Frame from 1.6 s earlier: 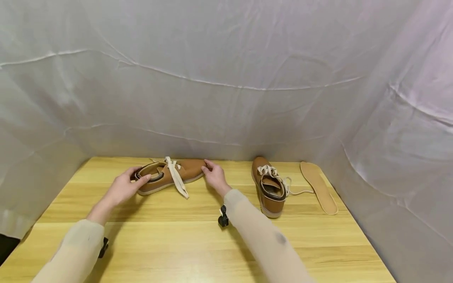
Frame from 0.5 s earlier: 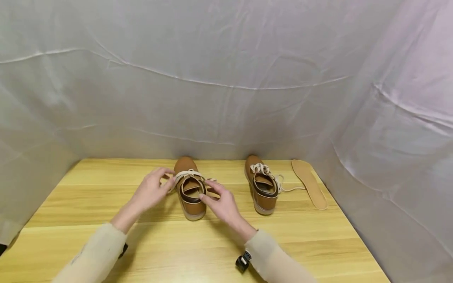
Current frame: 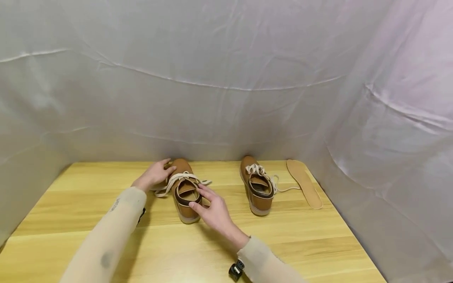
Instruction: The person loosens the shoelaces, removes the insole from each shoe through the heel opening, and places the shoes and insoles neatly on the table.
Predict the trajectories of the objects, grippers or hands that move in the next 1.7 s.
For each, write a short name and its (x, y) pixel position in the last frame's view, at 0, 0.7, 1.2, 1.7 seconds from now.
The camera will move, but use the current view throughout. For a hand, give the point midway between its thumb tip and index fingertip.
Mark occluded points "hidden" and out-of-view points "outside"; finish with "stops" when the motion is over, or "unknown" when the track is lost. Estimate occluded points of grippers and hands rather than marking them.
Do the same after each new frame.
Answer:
brown leather shoe with cream laces: (185, 189) (189, 196) (196, 206) hidden
left hand: (174, 162) (172, 170) (169, 193) unknown
right hand: (195, 195) (208, 199) (225, 199) unknown

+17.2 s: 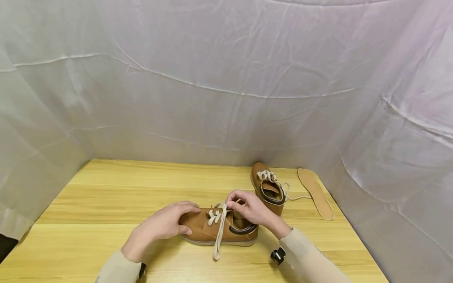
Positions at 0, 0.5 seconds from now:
right hand: (229, 205) (236, 195)

